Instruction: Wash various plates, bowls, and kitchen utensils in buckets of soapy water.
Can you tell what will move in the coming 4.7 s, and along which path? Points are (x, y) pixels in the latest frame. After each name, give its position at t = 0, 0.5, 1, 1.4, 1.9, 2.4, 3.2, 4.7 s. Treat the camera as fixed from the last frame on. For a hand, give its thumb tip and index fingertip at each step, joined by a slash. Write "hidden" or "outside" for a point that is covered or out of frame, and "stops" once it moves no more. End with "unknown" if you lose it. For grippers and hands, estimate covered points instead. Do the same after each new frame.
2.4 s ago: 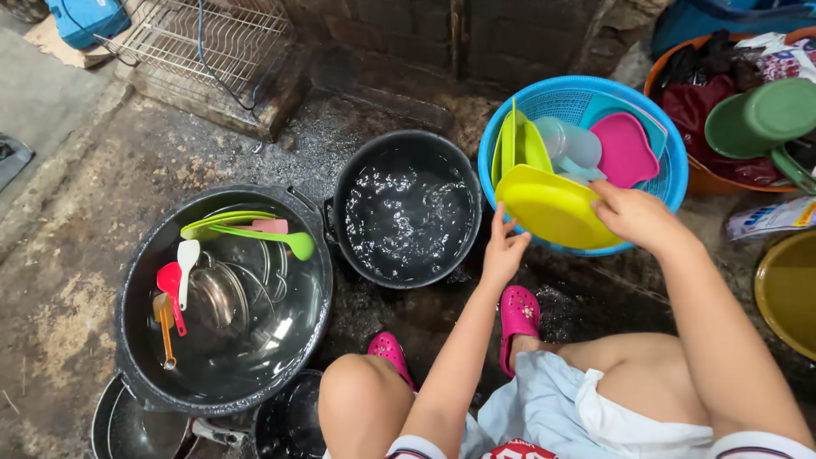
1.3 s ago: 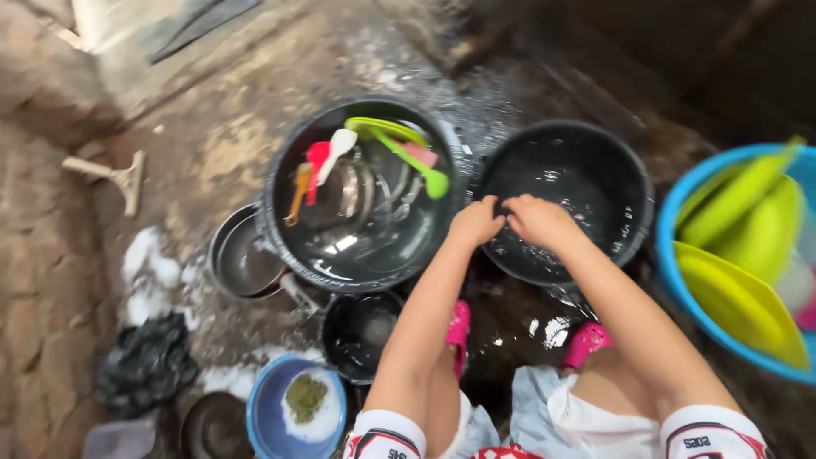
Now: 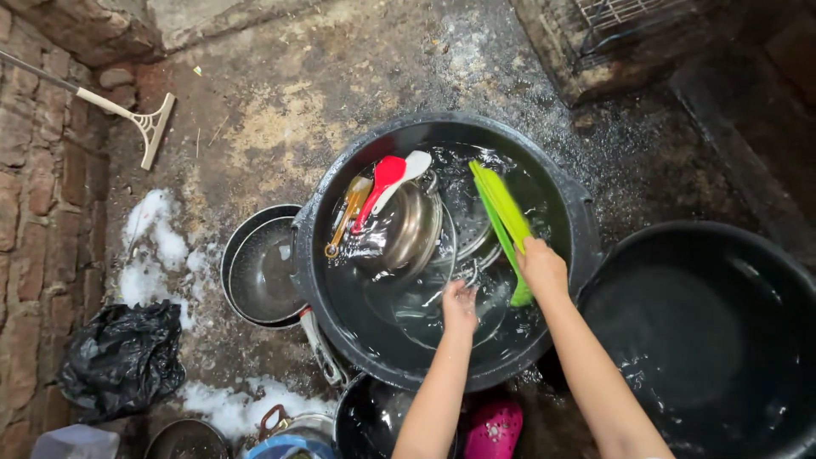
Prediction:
lime green plastic plate: (502, 217) (718, 280) (666, 311) (691, 345) stops
lime green plastic plate: (510, 213) (717, 286) (667, 316) hidden hidden hidden hidden hidden
white floral bowl: hidden (470, 224) (470, 224) (470, 224) (465, 217) (462, 218) (437, 296) (630, 357)
green plastic ladle: (518, 263) (518, 263) (518, 263) (507, 270) (499, 267) (501, 258) (491, 295) (491, 295)
perforated steel steamer pan: (408, 229) (423, 207) (379, 243) stops
left hand: (459, 282)/(456, 281) (413, 257)/(427, 244) (433, 254)/(438, 257) (447, 254)/(446, 248) (456, 233)/(421, 228) (442, 232)/(446, 232) (415, 322)/(393, 295) (574, 349)/(533, 309)
right hand: (515, 251)/(526, 249) (712, 348)/(702, 344) (704, 383)/(731, 390) (470, 305)/(469, 298) (477, 275)/(482, 264) (475, 277)/(480, 265) (467, 289)/(467, 276) (629, 377)/(642, 376)

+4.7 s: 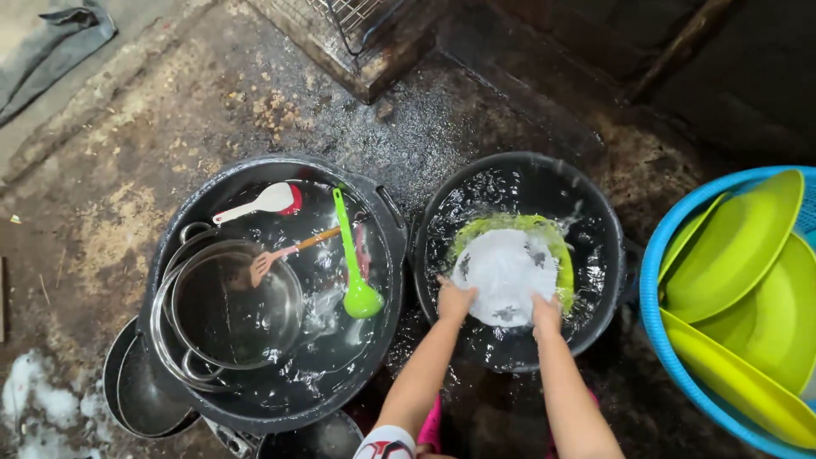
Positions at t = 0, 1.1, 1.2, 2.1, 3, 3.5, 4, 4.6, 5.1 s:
white floral bowl: (505, 275) (502, 284) (498, 284) (516, 249) outside outside outside stops
white bowl: hidden hidden hidden hidden (526, 281) (526, 281) (526, 281) (503, 273) (502, 292)
left hand: (477, 288)/(432, 272) (479, 298)/(469, 299) (482, 284)/(473, 270) (503, 241)/(502, 231) outside (799, 379)/outside (529, 268)/(528, 264) (476, 282)/(449, 270) (481, 292)/(447, 285)
right hand: (530, 289)/(543, 282) (543, 278)/(540, 269) (528, 290)/(519, 290) (510, 312)/(527, 251) outside outside (645, 308)/(639, 297) (535, 287)/(546, 269) (531, 279)/(538, 279)

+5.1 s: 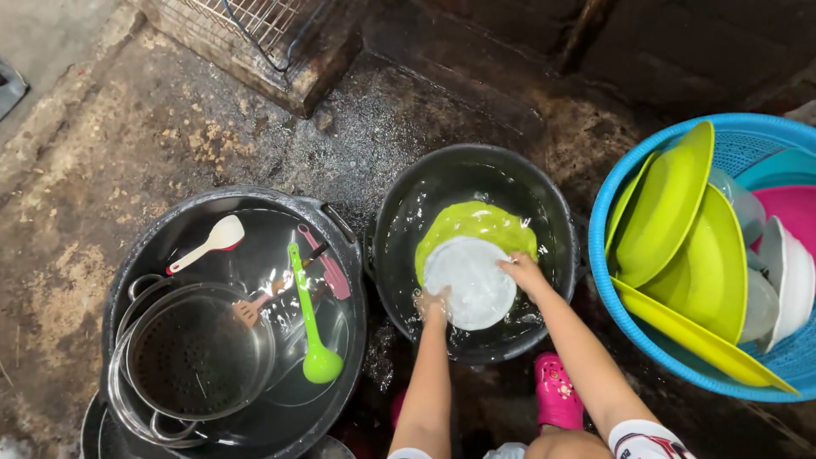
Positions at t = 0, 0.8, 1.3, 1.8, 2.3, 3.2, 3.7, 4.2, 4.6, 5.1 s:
white bowl: (469, 282) (470, 285) (479, 300) (479, 305) (459, 287) (624, 306) (651, 317) (793, 382) outside outside
white bowl: hidden hidden hidden hidden (526, 294) (792, 193) (758, 192) outside stops
left hand: (452, 284)/(419, 283) (454, 293)/(436, 293) (450, 289)/(446, 282) (452, 288)/(449, 283) (428, 278)/(426, 265) (574, 317)/(617, 302) (594, 332)/(645, 318) (748, 413)/outside (767, 405)/outside (696, 398)/(742, 372)
right hand: (494, 264)/(503, 262) (511, 248)/(510, 251) (499, 261)/(498, 264) (495, 276)/(486, 268) (524, 275)/(509, 244) (814, 225)/(794, 183) (736, 224)/(761, 179) outside outside (810, 344)/outside

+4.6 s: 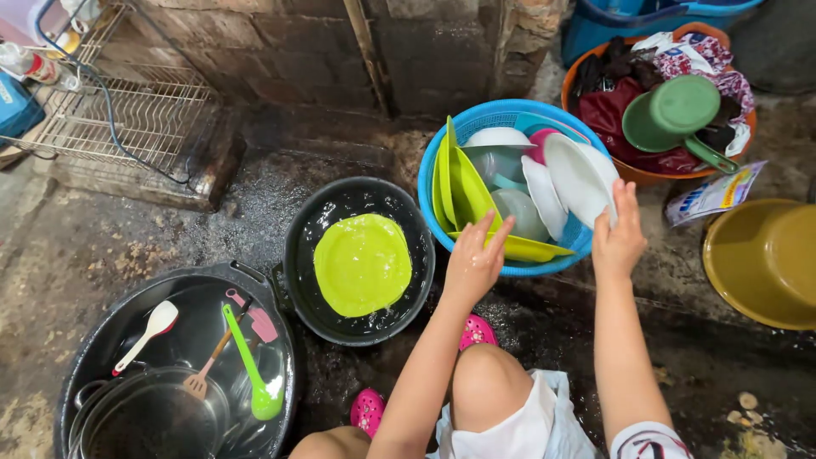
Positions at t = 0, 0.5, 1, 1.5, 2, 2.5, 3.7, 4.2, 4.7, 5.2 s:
lime green plastic plate: (362, 264) (362, 264) (362, 264) (358, 254) (362, 264) (360, 273) (338, 278) (372, 289) (444, 281) (601, 164)
lime green plastic plate: hidden hidden hidden hidden hidden (360, 224) (339, 257) (385, 280) (469, 259) (638, 147)
white bowl: (581, 180) (570, 195) (570, 214) stops
left hand: (499, 246)/(510, 217) (490, 271)/(491, 238) (469, 270)/(467, 249) (392, 295)/(375, 284) (349, 305)/(326, 305) (354, 308)/(348, 311) (375, 275)/(371, 281) (352, 258)/(344, 261) (363, 254)/(355, 255) (428, 248)/(417, 242)
right hand: (607, 210)/(619, 183) (557, 220)/(574, 189) (503, 233)/(502, 214) (412, 275)/(405, 264) (405, 253)/(416, 248) (394, 250)/(397, 238) (359, 279)/(379, 281) (413, 305)/(435, 309) (490, 287)/(515, 297) (622, 185)/(640, 209)

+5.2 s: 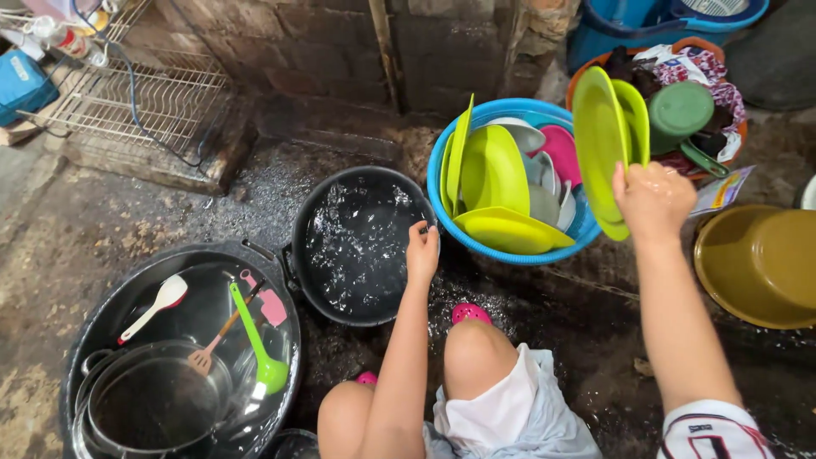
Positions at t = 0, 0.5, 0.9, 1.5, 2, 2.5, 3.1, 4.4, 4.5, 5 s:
lime green plastic plate: (599, 147) (580, 162) (547, 172) (547, 172) (547, 172) (547, 172) hidden hidden hidden hidden
lime green plastic plate: (632, 128) (599, 139) (583, 148) (614, 151) (596, 147) (575, 175) hidden hidden hidden hidden
green plastic ladle: (256, 342) (256, 342) (256, 342) (256, 342) (256, 342) (256, 342) (264, 343) (265, 347) (256, 346) (209, 324)
pink spatula: (268, 301) (268, 301) (268, 301) (268, 301) (268, 301) (268, 301) (266, 314) (289, 351) (285, 349) (261, 293)
wooden-handled slotted turner: (218, 338) (218, 338) (218, 338) (218, 338) (218, 338) (218, 338) (218, 338) (246, 366) (237, 365) (187, 326)
left hand: (433, 227)/(423, 223) (440, 225)/(430, 220) (440, 226)/(428, 222) (440, 229)/(429, 224) (444, 229)/(432, 224) (398, 240)/(383, 234) (275, 357)/(256, 372) (287, 365)/(271, 353) (278, 367)/(264, 348) (246, 334)/(220, 322)
right hand: (617, 168)/(632, 190) (592, 167)/(603, 168) (602, 173)/(608, 167) (619, 182)/(623, 170) (585, 187)/(607, 161) (416, 218)/(409, 192) (282, 325)/(280, 304) (294, 338)/(297, 339) (289, 337)/(287, 336) (294, 278)/(280, 261)

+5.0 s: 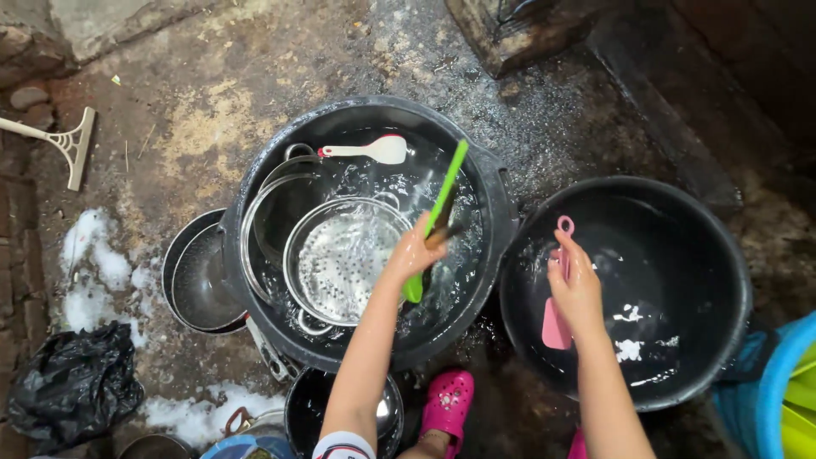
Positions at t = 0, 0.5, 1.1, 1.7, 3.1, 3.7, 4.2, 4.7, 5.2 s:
green plastic ladle: (435, 219) (567, 226) (552, 295) stops
pink spatula: (558, 296) (601, 318) (572, 367) stops
wooden-handled slotted turner: (440, 229) (609, 240) (584, 278) (584, 278) hidden hidden hidden hidden hidden
perforated steel steamer pan: (349, 261) (349, 261) (349, 261) (417, 259) (601, 276) (614, 300) stops
glass pot lid: hidden hidden hidden hidden (418, 276) (418, 276) (415, 259) (395, 251) (464, 229)
left hand: (444, 248)/(431, 211) (595, 238)/(581, 216) (479, 260)/(464, 238) (465, 292)/(459, 287) (568, 348)/(566, 345) (542, 308)/(540, 307) (390, 283)/(361, 278) (368, 265)/(363, 272) (449, 244)/(436, 222)
right hand: (552, 264)/(559, 233) (604, 290)/(634, 270) (540, 285)/(541, 264) (490, 264)/(487, 253) (617, 332)/(621, 327) (536, 312)/(533, 317) (435, 307)/(440, 302) (382, 324)/(383, 281) (492, 292)/(489, 270)

